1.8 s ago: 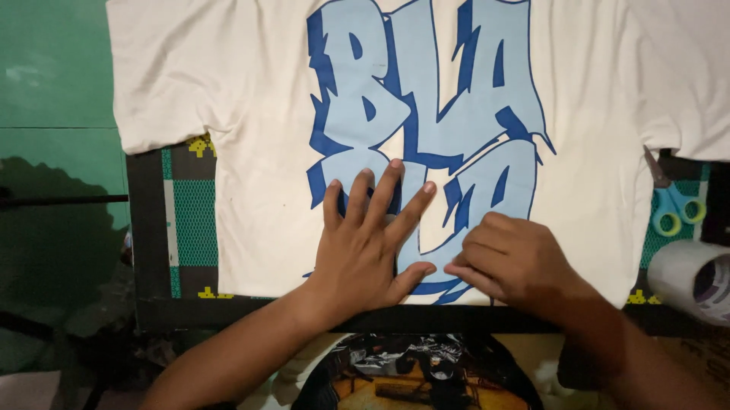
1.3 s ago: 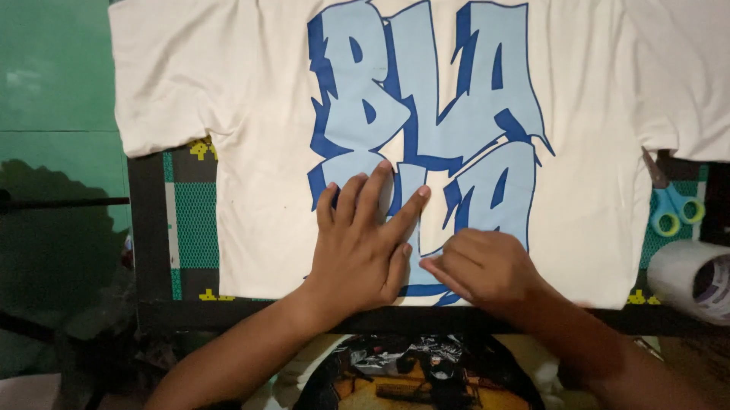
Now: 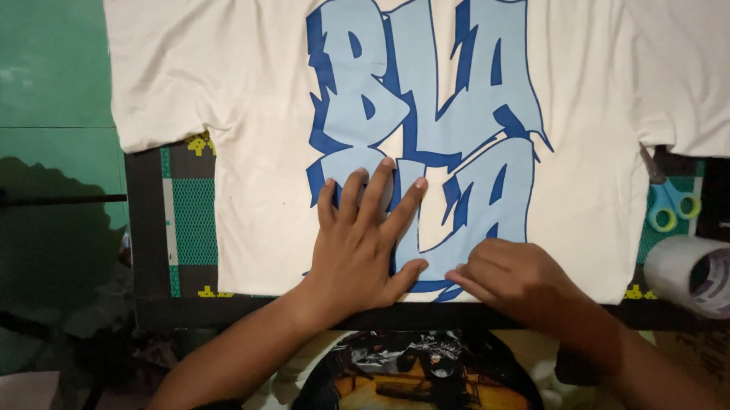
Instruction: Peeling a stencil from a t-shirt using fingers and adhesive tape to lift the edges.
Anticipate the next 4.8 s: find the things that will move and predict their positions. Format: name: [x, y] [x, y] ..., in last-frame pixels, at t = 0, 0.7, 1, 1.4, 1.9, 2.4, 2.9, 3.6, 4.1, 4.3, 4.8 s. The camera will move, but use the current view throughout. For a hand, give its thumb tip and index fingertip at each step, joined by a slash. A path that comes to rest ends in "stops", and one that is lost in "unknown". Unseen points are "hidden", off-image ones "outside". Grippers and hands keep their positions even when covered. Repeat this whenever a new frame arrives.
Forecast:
small piece of clear adhesive tape: [454, 270] [433, 272] [424, 240] [431, 230] [456, 225] [443, 188] [434, 193] [417, 210] [422, 225] [420, 216] [423, 208]
left hand: [427, 255]/[417, 178] [403, 231]/[431, 185] [402, 230]/[429, 183] [403, 229]/[430, 183] [415, 254]/[424, 216] [415, 278]/[425, 244] [412, 292]/[433, 252] [399, 318]/[434, 257] stops
right hand: [456, 275]/[471, 278] [433, 277]/[449, 275] [423, 241]/[436, 247] [432, 231]/[450, 239] [458, 239]/[458, 218] [447, 191]/[453, 189] [436, 192]/[439, 189] [424, 208]/[428, 206] [427, 226]/[430, 224] [425, 217]/[429, 215] [430, 208]/[429, 206]

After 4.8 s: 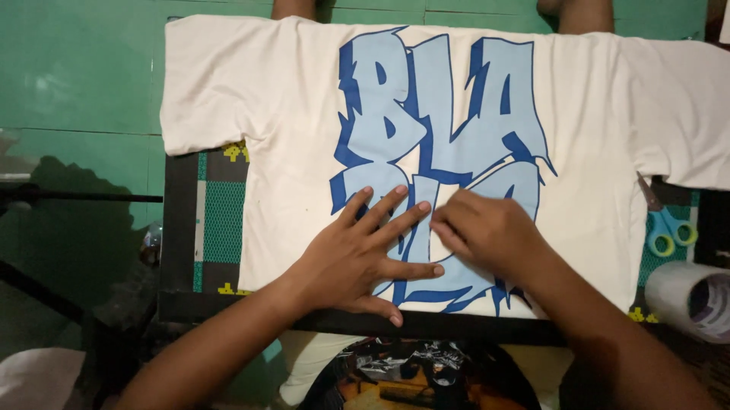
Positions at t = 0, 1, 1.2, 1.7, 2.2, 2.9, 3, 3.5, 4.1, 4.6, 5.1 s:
small piece of clear adhesive tape: [435, 220] [431, 231] [443, 206] [435, 225] [434, 260] [438, 265] [446, 257] [458, 258] [451, 255] [448, 251] [438, 264]
left hand: [407, 327]/[442, 266] [405, 332]/[442, 266] [405, 333]/[444, 270] [404, 333]/[440, 276] [401, 339]/[440, 274] [401, 339]/[438, 275] [401, 339]/[442, 276] [405, 338]/[443, 278] [417, 338]/[453, 277] [409, 343]/[451, 276] [407, 347]/[452, 277]
right hand: [441, 220]/[440, 219] [436, 233]/[437, 229] [448, 210]/[451, 206] [442, 221]/[445, 223] [436, 260]/[445, 260] [442, 267]/[448, 264] [449, 256]/[459, 254] [464, 258]/[472, 260] [454, 254]/[463, 255] [454, 246]/[463, 249] [441, 264]/[450, 261]

